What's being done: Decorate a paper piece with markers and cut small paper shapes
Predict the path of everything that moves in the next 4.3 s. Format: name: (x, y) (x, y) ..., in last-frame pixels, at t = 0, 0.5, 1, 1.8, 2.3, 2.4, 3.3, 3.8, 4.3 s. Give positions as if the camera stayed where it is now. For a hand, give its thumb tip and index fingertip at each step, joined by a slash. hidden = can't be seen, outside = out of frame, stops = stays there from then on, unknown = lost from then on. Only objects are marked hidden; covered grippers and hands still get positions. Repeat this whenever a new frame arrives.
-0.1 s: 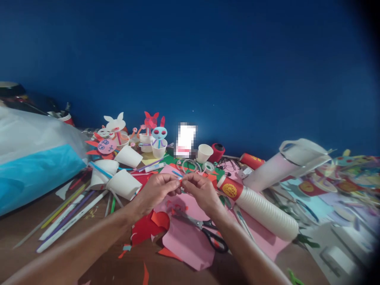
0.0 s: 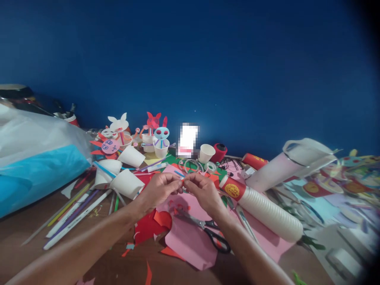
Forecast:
pink paper circle: hidden hidden hidden (168, 175) (173, 176) (172, 174) (173, 169) stops
small red paper cutout: (182, 183) (184, 180) (175, 194) (172, 175) (184, 166) (184, 166) (178, 170) (179, 170) hidden
left hand: (182, 182)/(184, 188) (179, 174)/(182, 181) (160, 187)/(164, 188) (176, 176)/(175, 182) (177, 171)/(177, 172) (175, 169)/(175, 173) (177, 171)/(177, 179) (175, 173)/(176, 180) (174, 171)/(179, 177)
right hand: (186, 182)/(183, 184) (188, 181)/(187, 183) (182, 194)/(176, 197) (179, 174)/(176, 177) (188, 166)/(186, 169) (188, 167)/(185, 169) (186, 170)/(182, 172) stops

